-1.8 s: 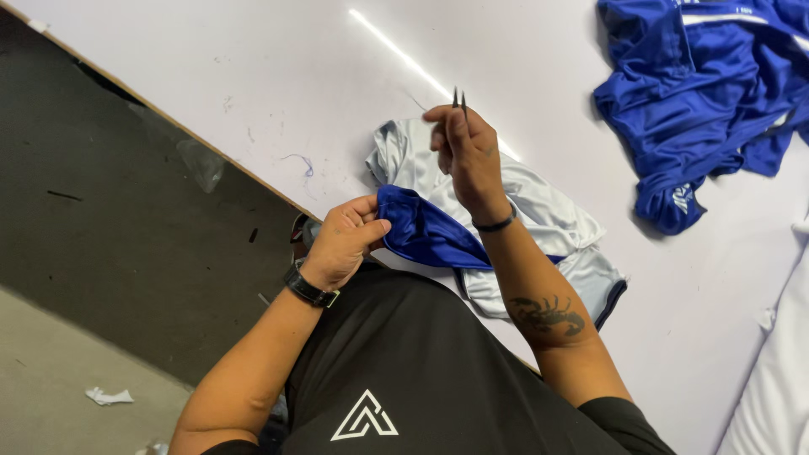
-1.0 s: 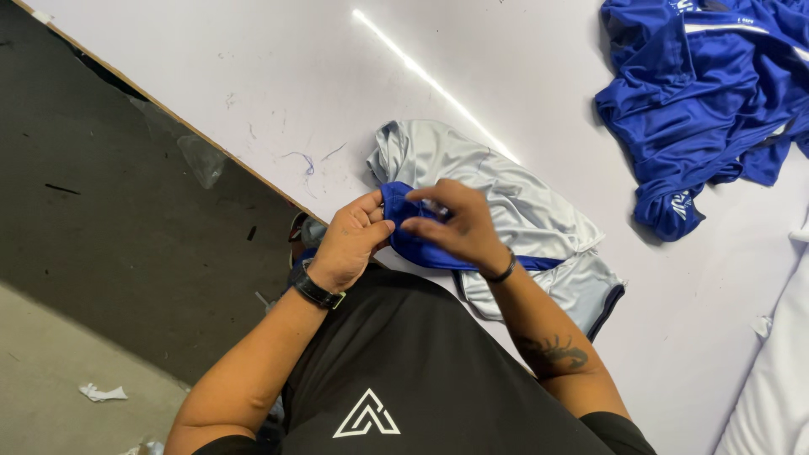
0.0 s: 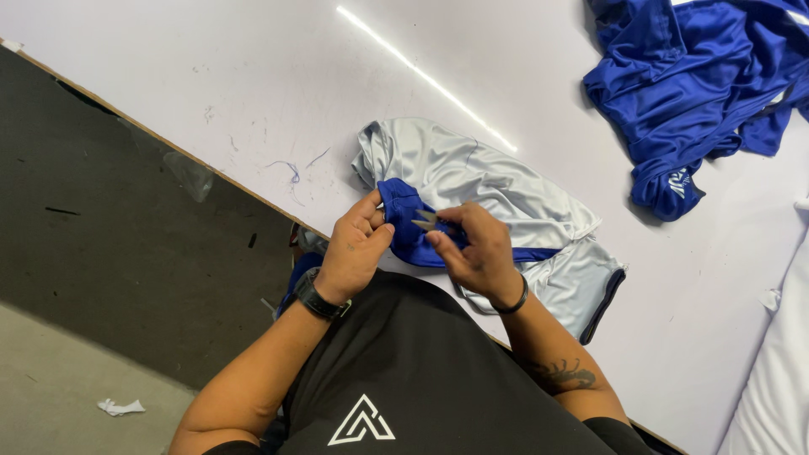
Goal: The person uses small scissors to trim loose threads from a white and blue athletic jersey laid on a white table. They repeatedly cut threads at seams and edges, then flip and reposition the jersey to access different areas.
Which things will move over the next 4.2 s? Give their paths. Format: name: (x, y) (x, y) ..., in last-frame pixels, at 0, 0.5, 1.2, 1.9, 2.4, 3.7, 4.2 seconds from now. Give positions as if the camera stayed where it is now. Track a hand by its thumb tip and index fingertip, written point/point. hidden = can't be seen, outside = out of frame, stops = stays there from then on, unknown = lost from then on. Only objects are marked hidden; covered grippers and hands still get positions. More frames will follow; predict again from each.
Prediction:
left hand: (394, 225)/(397, 180) (396, 237)/(409, 198) (395, 243)/(414, 205) (399, 244)/(420, 206) (403, 242)/(420, 215) (404, 227)/(411, 218) (404, 229)/(415, 219)

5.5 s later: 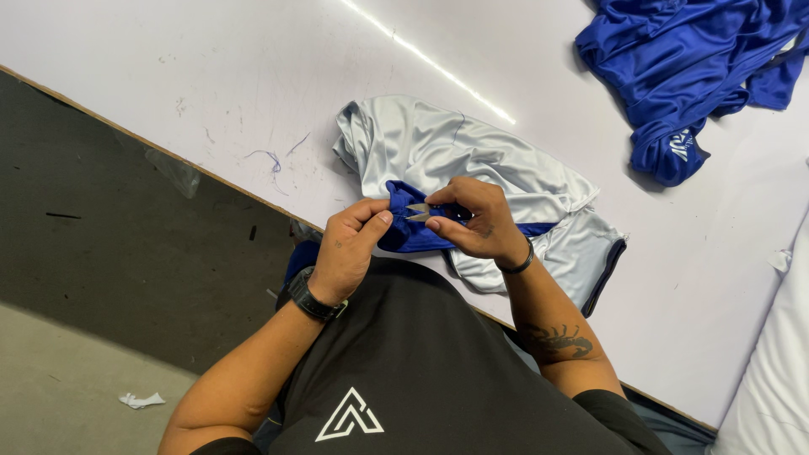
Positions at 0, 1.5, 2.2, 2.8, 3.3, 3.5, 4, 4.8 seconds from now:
white and blue jersey: (473, 192) (475, 193) (454, 202) (450, 199) (443, 198) (451, 191) (479, 201) (483, 203)
small thread scissors: (434, 211) (453, 191) (610, 210) (506, 273) (444, 199) (447, 217) (533, 193) (540, 200)
left hand: (387, 214)/(402, 207) (390, 219)/(405, 212) (209, 181)/(215, 172) (281, 97)/(276, 107) (454, 138)/(440, 132) (469, 154)/(465, 150) (492, 192)/(488, 188) (495, 185)/(503, 184)
right hand: (427, 224)/(432, 203) (424, 219)/(429, 174) (597, 196)/(577, 191) (496, 265)/(512, 253) (430, 193)/(447, 183) (431, 205)/(452, 190) (513, 197)/(502, 199) (522, 207)/(542, 188)

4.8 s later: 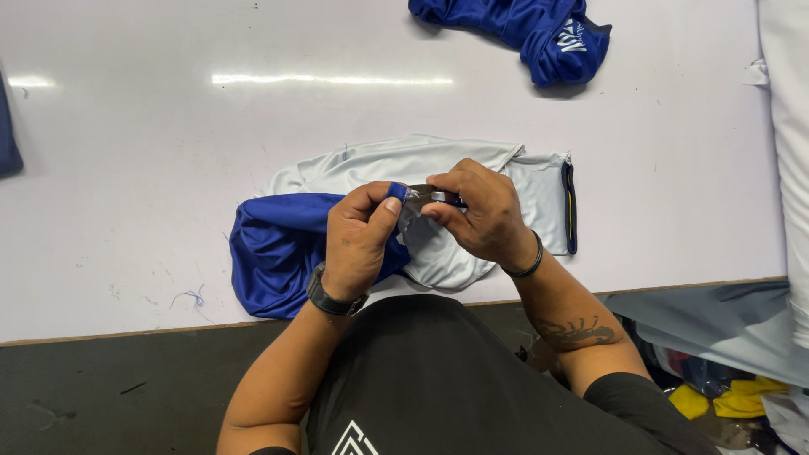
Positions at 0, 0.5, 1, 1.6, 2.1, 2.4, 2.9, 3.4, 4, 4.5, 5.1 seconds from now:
white and blue jersey: (402, 217) (398, 217) (399, 219) (375, 227) (365, 223) (367, 223) (365, 222) stops
small thread scissors: (434, 196) (442, 216) (439, 226) (580, 223) (487, 195) (507, 212) (503, 214) (488, 221) (465, 217) (488, 213) (508, 209)
left hand: (396, 201)/(405, 193) (410, 219)/(418, 219) (410, 223)/(426, 224) (197, 239)/(157, 228) (458, 208)/(443, 200) (433, 189)/(427, 179) (463, 215)/(458, 207) (445, 214)/(445, 215) (438, 212)/(439, 216) (427, 218)/(428, 223) (452, 240)/(436, 201)
right hand: (419, 214)/(432, 182) (434, 238)/(439, 202) (433, 246)/(438, 215) (561, 213)/(566, 204) (483, 205)/(493, 197) (498, 219)/(504, 217) (494, 220)/(502, 217) (482, 228)/(495, 213) (458, 228)/(469, 211) (473, 218)/(483, 201) (481, 215)/(485, 206)

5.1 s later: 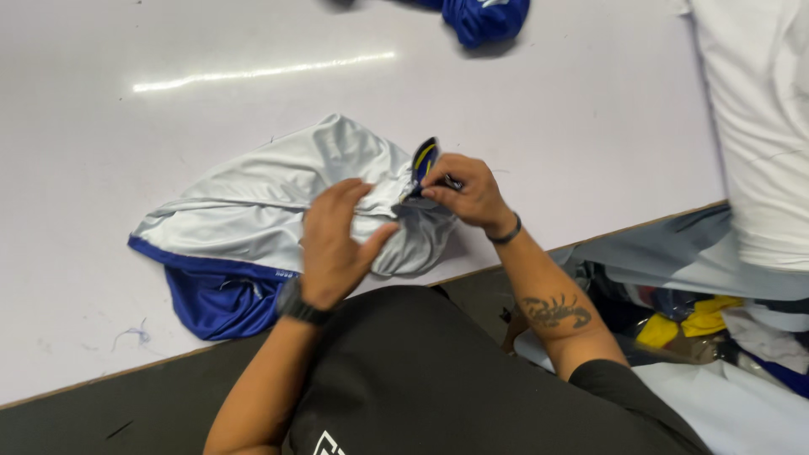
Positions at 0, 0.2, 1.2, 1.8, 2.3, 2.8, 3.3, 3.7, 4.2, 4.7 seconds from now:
white and blue jersey: (297, 221) (299, 222) (301, 223) (301, 223) (300, 215) (277, 223) stops
small thread scissors: (447, 183) (472, 200) (468, 207) (468, 206) (437, 185) (394, 127) (416, 139) (402, 162) (417, 166) (425, 173)
left hand: (392, 226)/(367, 188) (436, 206)/(431, 184) (425, 213)/(435, 190) (427, 215)/(436, 192) (397, 211)/(398, 170) (355, 190)/(358, 166) (349, 180)/(360, 171) (367, 179)/(373, 163) (371, 180)/(379, 167) (377, 183)/(390, 180)
right hand: (421, 194)/(425, 183) (443, 203)/(450, 190) (451, 222)/(467, 200) (455, 218)/(469, 203) (425, 208)/(423, 196) (382, 147)/(386, 159) (411, 151)/(413, 134) (387, 176)/(403, 156) (406, 183)/(419, 158) (417, 197)/(422, 166)

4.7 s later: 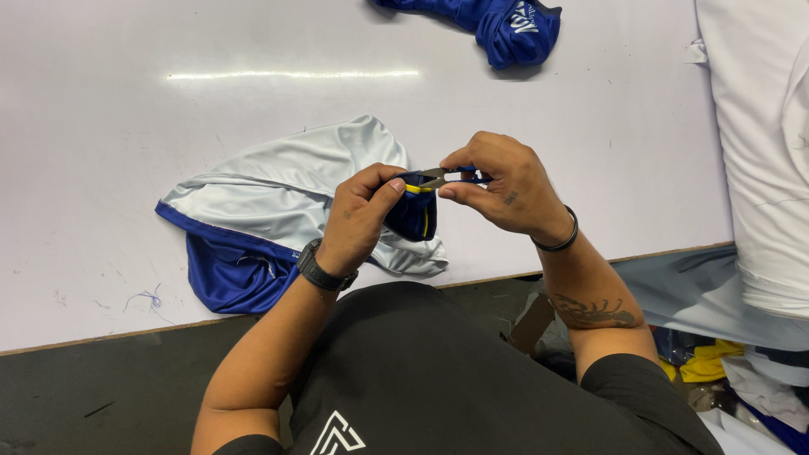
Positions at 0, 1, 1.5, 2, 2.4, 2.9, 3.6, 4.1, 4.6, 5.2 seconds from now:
white and blue jersey: (301, 212) (299, 210) (306, 212) (299, 212) (288, 208) (303, 210) (263, 135) (362, 238) (366, 236) (359, 242)
small thread scissors: (447, 177) (460, 164) (413, 184) (446, 206) (411, 240) (444, 152) (637, 59) (427, 171) (418, 178) (396, 192)
left hand: (400, 183)/(411, 182) (399, 184)/(411, 188) (332, 164)/(348, 152) (210, 225)/(189, 208) (355, 247)/(351, 234) (357, 125)/(368, 155) outside (223, 240)/(203, 226) (376, 198)/(362, 190) (349, 184)/(346, 188)
right hand: (438, 198)/(445, 170) (455, 180)/(452, 163) (402, 191)/(403, 191) (427, 222)/(428, 208) (401, 243)/(402, 234) (420, 171)/(421, 173) (591, 98)/(579, 71) (408, 185)/(410, 178) (409, 175)/(396, 170) (388, 198)/(396, 185)

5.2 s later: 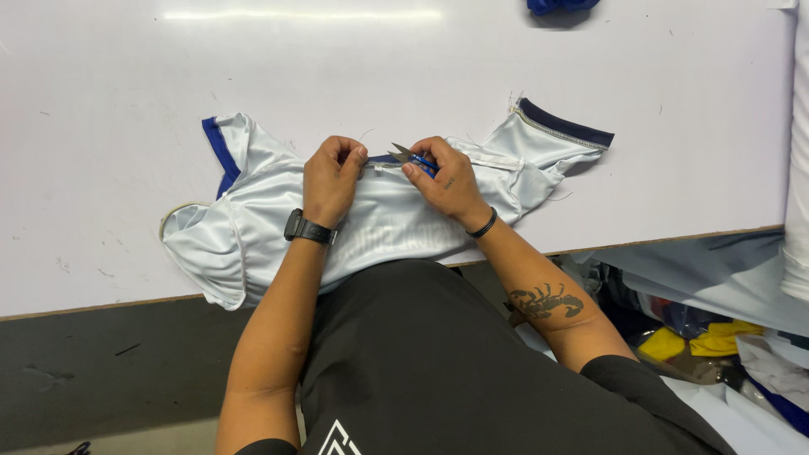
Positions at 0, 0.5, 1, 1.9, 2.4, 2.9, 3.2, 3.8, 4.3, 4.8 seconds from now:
small thread scissors: (415, 159) (405, 168) (399, 164) (412, 153) (397, 138) (401, 143) (397, 146) (381, 166) (373, 161) (514, 114)
left hand: (363, 149)/(359, 153) (367, 152)/(361, 154) (365, 148)/(359, 151) (138, 259)/(119, 251) (346, 160)/(349, 156) (345, 165)/(342, 163) (333, 172)/(326, 169) (334, 166)/(322, 169) (330, 167)/(318, 170) (83, 311)/(75, 298)
right hand: (405, 166)/(415, 151) (397, 175)/(412, 170) (391, 174)/(406, 164) (404, 158)/(407, 143) (391, 145)/(388, 135) (393, 151)/(393, 141) (387, 155)/(393, 141) (382, 178)/(386, 157) (376, 171)/(379, 156) (490, 118)/(492, 102)

